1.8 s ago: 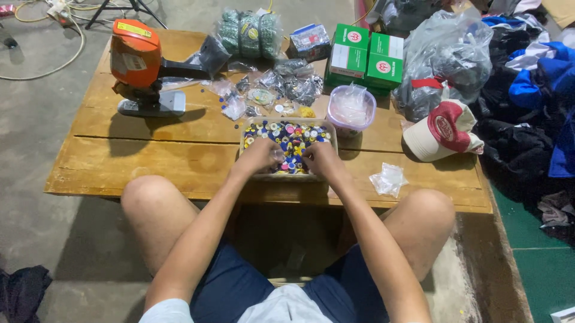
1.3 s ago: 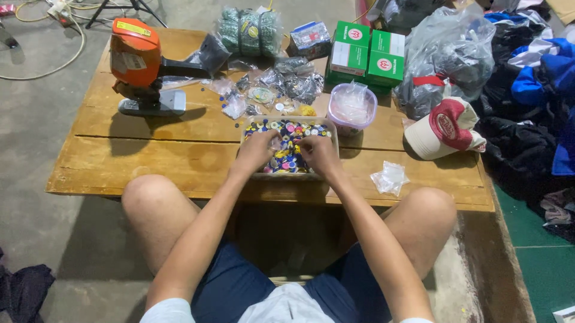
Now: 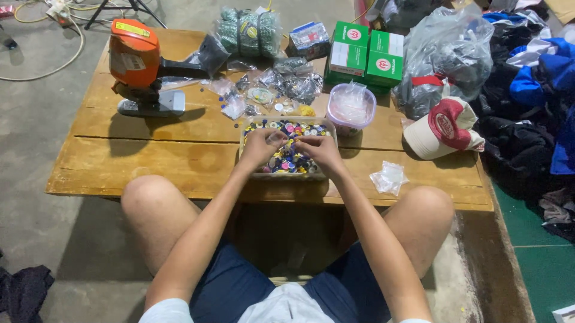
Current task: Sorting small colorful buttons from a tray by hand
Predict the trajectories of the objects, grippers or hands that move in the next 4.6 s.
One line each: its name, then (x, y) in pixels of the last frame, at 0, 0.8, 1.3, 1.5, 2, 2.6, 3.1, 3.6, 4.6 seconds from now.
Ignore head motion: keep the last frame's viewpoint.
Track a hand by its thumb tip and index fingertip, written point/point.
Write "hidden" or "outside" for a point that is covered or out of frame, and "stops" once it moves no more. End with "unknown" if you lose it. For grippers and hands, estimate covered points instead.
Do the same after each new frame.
small clear plastic bag of yellow buttons: (275, 139) (273, 137) (281, 139) (283, 146) (285, 146) (279, 138) (270, 153) (276, 144) (280, 150)
left hand: (285, 143)/(287, 138) (292, 139)/(290, 137) (293, 145)/(290, 140) (295, 155)/(291, 147) (299, 152)/(298, 145) (287, 145)/(290, 138) (275, 160)/(268, 161) (280, 139)/(282, 147) (282, 158)/(286, 147)
right hand: (294, 144)/(294, 138) (295, 143)/(295, 137) (294, 139)/(295, 131) (289, 143)/(289, 134) (289, 147)/(291, 141) (301, 131)/(300, 124) (304, 166)/(305, 168) (303, 146)/(298, 149) (299, 159)/(300, 154)

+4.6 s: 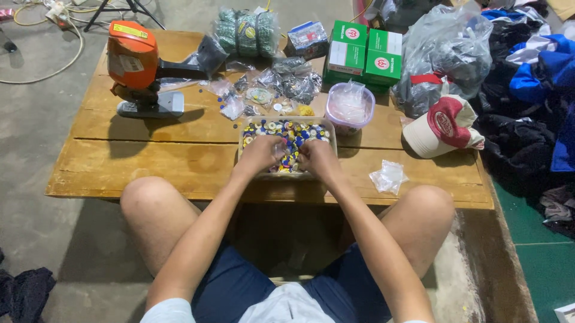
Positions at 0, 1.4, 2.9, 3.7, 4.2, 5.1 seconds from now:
left hand: (281, 158)/(285, 147) (287, 165)/(288, 155) (279, 163)/(290, 154) (284, 161)/(292, 153) (291, 145)/(291, 141) (297, 143)/(298, 138)
right hand: (298, 159)/(299, 155) (292, 160)/(289, 154) (299, 158)/(300, 155) (298, 155)/(295, 148) (294, 146)/(294, 139) (297, 142)/(294, 139)

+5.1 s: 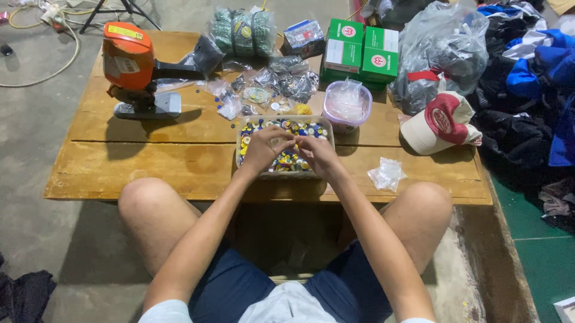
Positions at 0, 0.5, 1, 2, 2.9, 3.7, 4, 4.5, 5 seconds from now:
small clear plastic bag of yellow buttons: (277, 143) (284, 148) (283, 150) (283, 150) (283, 152) (281, 141) (281, 145) (270, 142) (274, 151)
left hand: (295, 142)/(296, 136) (298, 158)/(292, 147) (289, 161)/(291, 145) (291, 164)/(291, 148) (294, 162)/(295, 148) (299, 145)/(290, 134) (297, 159)/(293, 140) (286, 151)/(277, 141) (281, 158)/(279, 153)
right hand: (295, 141)/(292, 138) (301, 146)/(291, 130) (290, 150)/(286, 138) (293, 145)/(290, 136) (287, 144)/(275, 141) (307, 133)/(299, 123) (287, 144)/(292, 142) (298, 155)/(297, 152) (288, 153)/(290, 154)

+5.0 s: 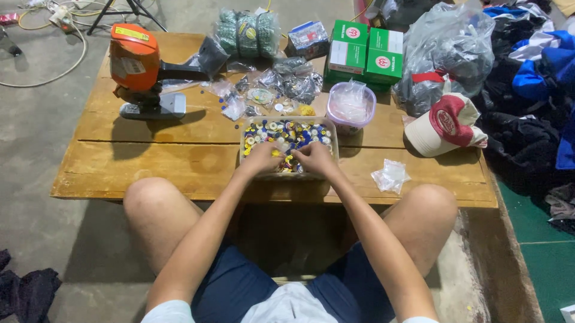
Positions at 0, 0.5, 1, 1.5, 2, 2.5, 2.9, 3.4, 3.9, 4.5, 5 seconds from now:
small clear plastic bag of yellow buttons: (278, 152) (281, 149) (277, 142) (275, 140) (273, 141) (275, 142) (273, 141) (283, 146) (290, 154) stops
left hand: (284, 159)/(283, 154) (291, 154)/(292, 146) (294, 146)/(291, 141) (293, 142)/(290, 139) (296, 147)/(291, 138) (291, 149)/(291, 140) (292, 143)/(292, 135) (297, 149)/(295, 143) (295, 164)/(290, 155) (295, 165)/(292, 159) (296, 163)/(295, 158)
right hand: (291, 154)/(293, 155) (294, 149)/(295, 143) (296, 141)/(293, 135) (292, 138)/(293, 136) (297, 138)/(295, 136) (289, 144)/(293, 138) (292, 144)/(294, 139) (300, 139)/(301, 133) (302, 150)/(292, 141) (297, 154)/(292, 145) (305, 146)/(294, 136)

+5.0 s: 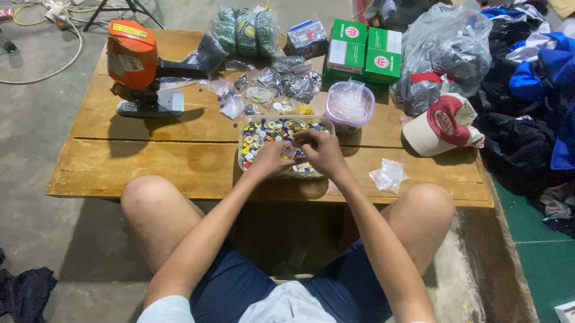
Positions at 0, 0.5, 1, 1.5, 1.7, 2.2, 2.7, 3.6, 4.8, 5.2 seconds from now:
small clear plastic bag of yellow buttons: (288, 153) (288, 153) (289, 147) (277, 153) (276, 156) (281, 152) (275, 158) (273, 143) (281, 150) (278, 146)
left hand: (295, 162)/(293, 156) (292, 166)/(293, 150) (293, 161)/(295, 149) (283, 166)/(281, 161) (279, 165)/(278, 166) (287, 159)/(286, 162) (279, 163)/(273, 165) (281, 141)/(281, 136) (286, 157)/(286, 150) (285, 150)/(285, 146)
right hand: (304, 145)/(292, 135) (295, 142)/(287, 131) (297, 139)/(289, 129) (306, 172)/(314, 175) (306, 175)/(314, 175) (300, 162)/(305, 170) (294, 164)/(302, 169) (300, 146)/(297, 143) (296, 159)/(293, 155) (297, 152)/(294, 148)

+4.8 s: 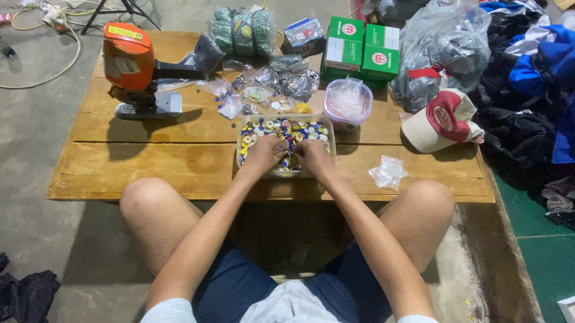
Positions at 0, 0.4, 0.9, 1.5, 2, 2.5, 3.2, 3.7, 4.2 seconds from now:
small clear plastic bag of yellow buttons: (279, 149) (277, 145) (279, 150) (282, 149) (272, 139) (274, 138) (278, 151) (284, 155) (274, 149)
small yellow button: hidden hidden hidden (291, 151) (294, 139) (291, 138) hidden hidden hidden
left hand: (284, 156)/(285, 149) (283, 149)/(283, 145) (283, 154)/(286, 149) (288, 155)/(288, 148) (285, 141)/(287, 136) (292, 142)/(291, 138) (283, 153)/(284, 150) (291, 163)/(294, 154) (277, 153)/(281, 147)
right hand: (295, 157)/(292, 154) (295, 151)/(292, 147) (297, 154)/(292, 151) (293, 155)/(290, 150) (293, 139)/(293, 133) (288, 141)/(289, 133) (295, 152)/(292, 147) (306, 150)/(305, 142) (305, 132)/(306, 134)

